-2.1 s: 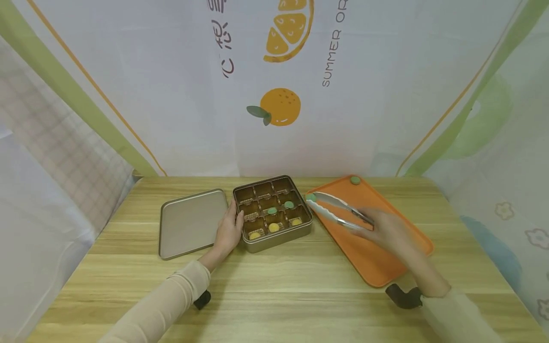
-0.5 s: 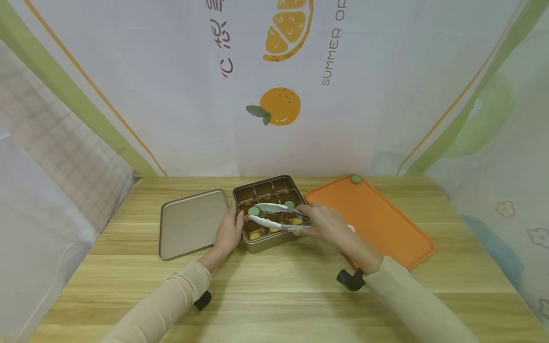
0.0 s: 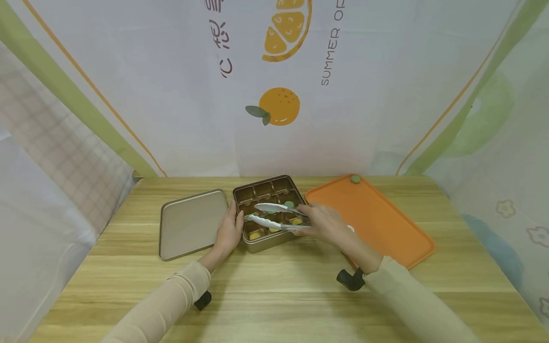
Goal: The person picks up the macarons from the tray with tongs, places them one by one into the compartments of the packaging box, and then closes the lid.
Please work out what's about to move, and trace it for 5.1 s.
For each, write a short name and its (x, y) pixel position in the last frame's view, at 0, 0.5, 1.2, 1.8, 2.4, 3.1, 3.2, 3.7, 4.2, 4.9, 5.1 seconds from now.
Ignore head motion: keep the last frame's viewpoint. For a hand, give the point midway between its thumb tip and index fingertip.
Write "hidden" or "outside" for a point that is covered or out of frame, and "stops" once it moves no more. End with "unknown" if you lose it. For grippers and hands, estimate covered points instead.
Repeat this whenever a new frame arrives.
metal tongs with white tips: (293, 218) (304, 217) (354, 207) (377, 207) (387, 199) (384, 199) stops
right hand: (292, 223) (304, 223) (350, 216) (372, 211) (383, 207) (382, 208) stops

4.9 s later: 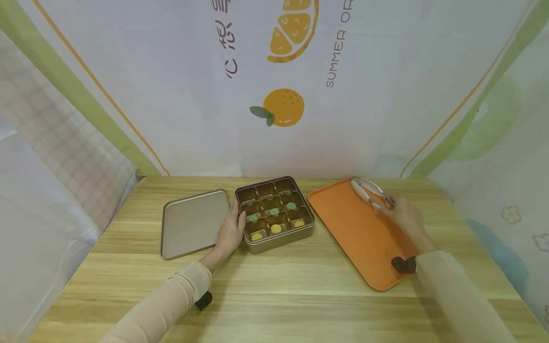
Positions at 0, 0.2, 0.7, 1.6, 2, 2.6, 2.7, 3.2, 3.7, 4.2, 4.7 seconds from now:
metal tongs with white tips: (384, 202) (384, 203) (375, 200) (329, 196) (325, 198) (324, 197) (325, 198) (358, 199) (427, 214) (450, 228) (454, 234)
green macaron: (357, 181) (357, 182) (344, 180) (292, 179) (288, 182) (284, 193) stops
right hand: (381, 209) (381, 211) (369, 203) (322, 201) (319, 201) (319, 202) (319, 202) (350, 201) (421, 217) (447, 234) (455, 238)

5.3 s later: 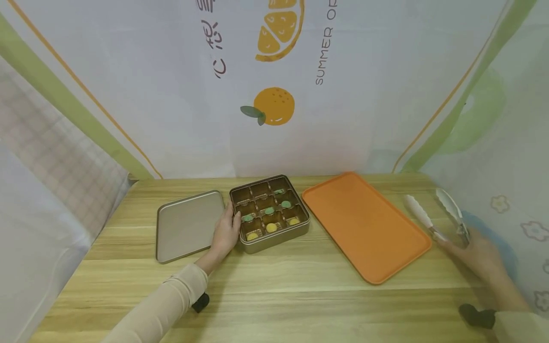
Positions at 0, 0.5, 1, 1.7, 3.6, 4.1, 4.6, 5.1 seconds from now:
square metal box lid: (190, 226) (190, 226) (190, 226) (190, 226) (179, 228) (172, 221) (190, 212) (220, 201)
right hand: (451, 235) (452, 240) (379, 218) (225, 262) (210, 232) (204, 227) (226, 210) (256, 199)

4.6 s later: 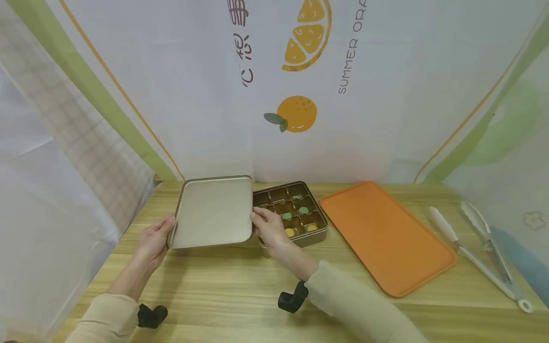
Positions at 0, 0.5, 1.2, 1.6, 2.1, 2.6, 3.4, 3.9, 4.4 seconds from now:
square metal box lid: (213, 212) (242, 203) (264, 192) (270, 194) (274, 203) (277, 209) (290, 208) (288, 206) (285, 207)
left hand: (170, 216) (198, 209) (219, 203) (225, 200) (226, 202) (232, 206) (252, 210) stops
right hand: (247, 212) (276, 203) (300, 195) (302, 196) (308, 193) (311, 199) (315, 195) (311, 194) (308, 196)

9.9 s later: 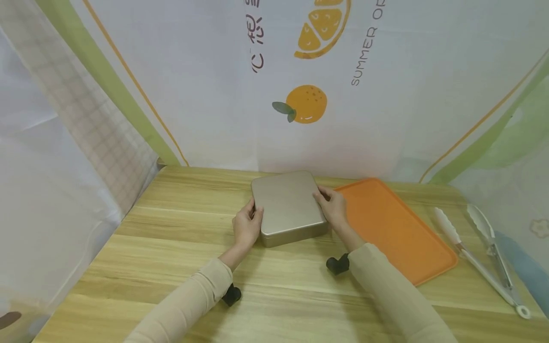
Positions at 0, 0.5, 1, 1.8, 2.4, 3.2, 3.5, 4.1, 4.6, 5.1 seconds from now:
left hand: (253, 202) (253, 203) (253, 203) (252, 203) (251, 189) (248, 182) stops
right hand: (312, 189) (312, 191) (313, 191) (313, 192) (310, 183) (307, 175) stops

